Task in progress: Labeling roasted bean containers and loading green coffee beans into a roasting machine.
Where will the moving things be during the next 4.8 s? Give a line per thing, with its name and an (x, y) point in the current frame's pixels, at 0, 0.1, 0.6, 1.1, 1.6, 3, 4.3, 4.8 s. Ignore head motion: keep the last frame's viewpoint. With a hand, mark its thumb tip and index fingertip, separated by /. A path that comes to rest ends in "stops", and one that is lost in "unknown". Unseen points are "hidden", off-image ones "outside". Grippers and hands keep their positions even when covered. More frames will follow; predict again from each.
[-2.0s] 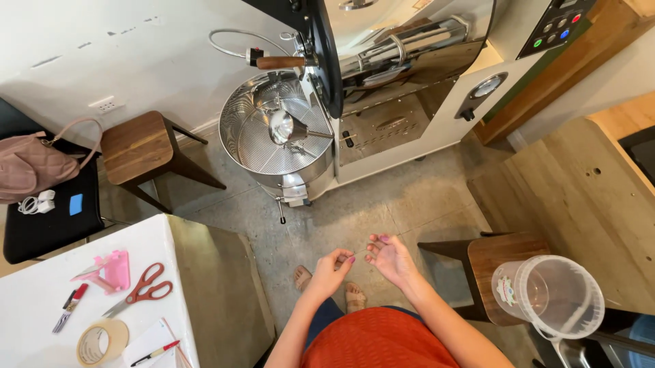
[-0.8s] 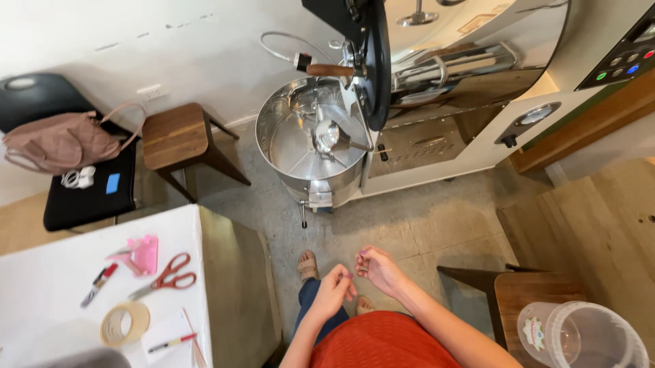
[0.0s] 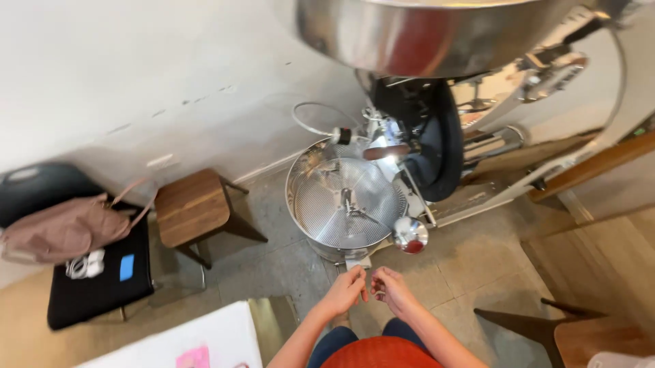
small stainless steel bowl: hidden hidden outside outside outside outside (170, 363) (305, 125)
left hand: (364, 281)/(361, 285) (359, 284)/(358, 287) outside outside outside outside outside unknown
right hand: (374, 274)/(375, 278) (367, 274)/(370, 279) (317, 327)/(321, 327) outside outside outside (242, 239)/(246, 253) unknown

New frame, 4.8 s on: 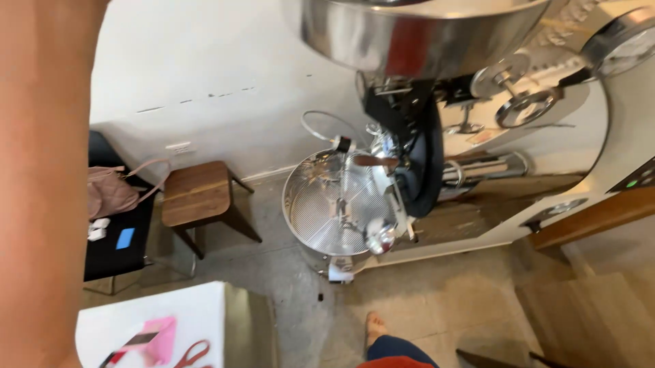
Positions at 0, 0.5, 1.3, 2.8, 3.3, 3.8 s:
small stainless steel bowl: (300, 99) outside (386, 25) outside hidden hidden

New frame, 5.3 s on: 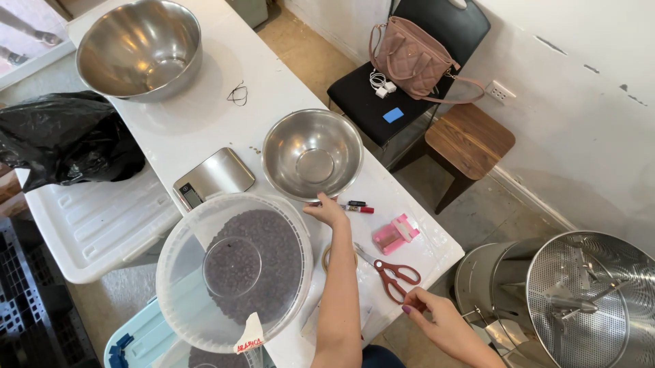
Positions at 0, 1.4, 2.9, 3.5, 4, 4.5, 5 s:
left hand: (319, 195)/(316, 204) outside outside outside outside outside outside
right hand: (405, 307)/(408, 312) outside outside outside outside outside outside

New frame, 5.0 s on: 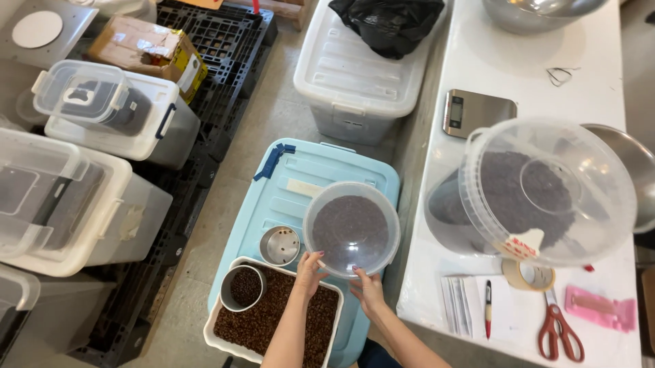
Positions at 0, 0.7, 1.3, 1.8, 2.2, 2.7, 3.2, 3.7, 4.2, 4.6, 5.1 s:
small clear lidded tub of roasted beans: (351, 230) (362, 184) (358, 188) stops
left hand: (323, 252)/(313, 258) (348, 214)/(343, 215) (352, 245)/(349, 245) (356, 322)/(356, 307) (296, 346)/(298, 329) outside outside outside outside outside outside
right hand: (355, 267)/(362, 268) (381, 211)/(391, 209) (378, 237)/(390, 228) (357, 291)/(355, 283) (331, 344)/(325, 340) outside outside outside outside outside outside

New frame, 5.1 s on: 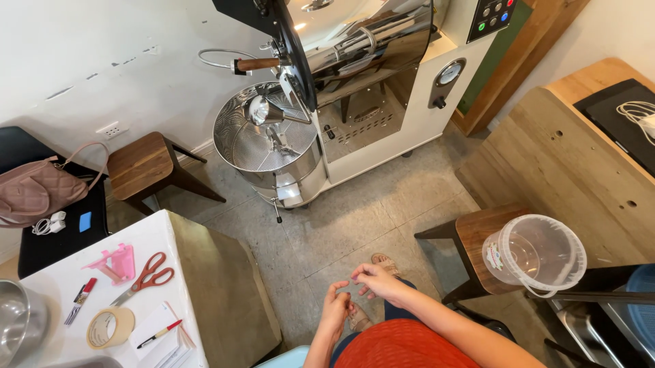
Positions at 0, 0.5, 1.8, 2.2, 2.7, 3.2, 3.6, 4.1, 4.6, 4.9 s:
left hand: (347, 296)/(348, 284) (345, 298)/(346, 286) (345, 301)/(346, 290) (332, 315)/(332, 302) (289, 325)/(266, 319) (321, 316)/(294, 312) (353, 349)/(357, 352) outside outside outside
right hand: (357, 277)/(354, 280) (354, 279)/(350, 282) (354, 287)/(350, 290) (331, 298)/(334, 304) (297, 300)/(296, 312) (289, 305)/(295, 336) (259, 322)/(262, 341) (300, 345)/(267, 349) outside outside

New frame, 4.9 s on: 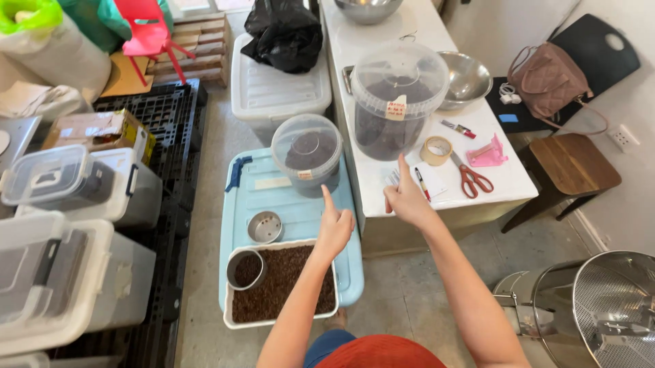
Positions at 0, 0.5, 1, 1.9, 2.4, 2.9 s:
left hand: (346, 213)/(322, 184) (345, 202)/(327, 173) (501, 363)/(561, 356) (396, 366)/outside (351, 302)/(349, 307) (325, 271)/(321, 276)
right hand: (389, 191)/(404, 155) (406, 185)/(417, 164) outside (392, 341)/(386, 314) (358, 268)/(352, 260) (423, 152)/(423, 148)

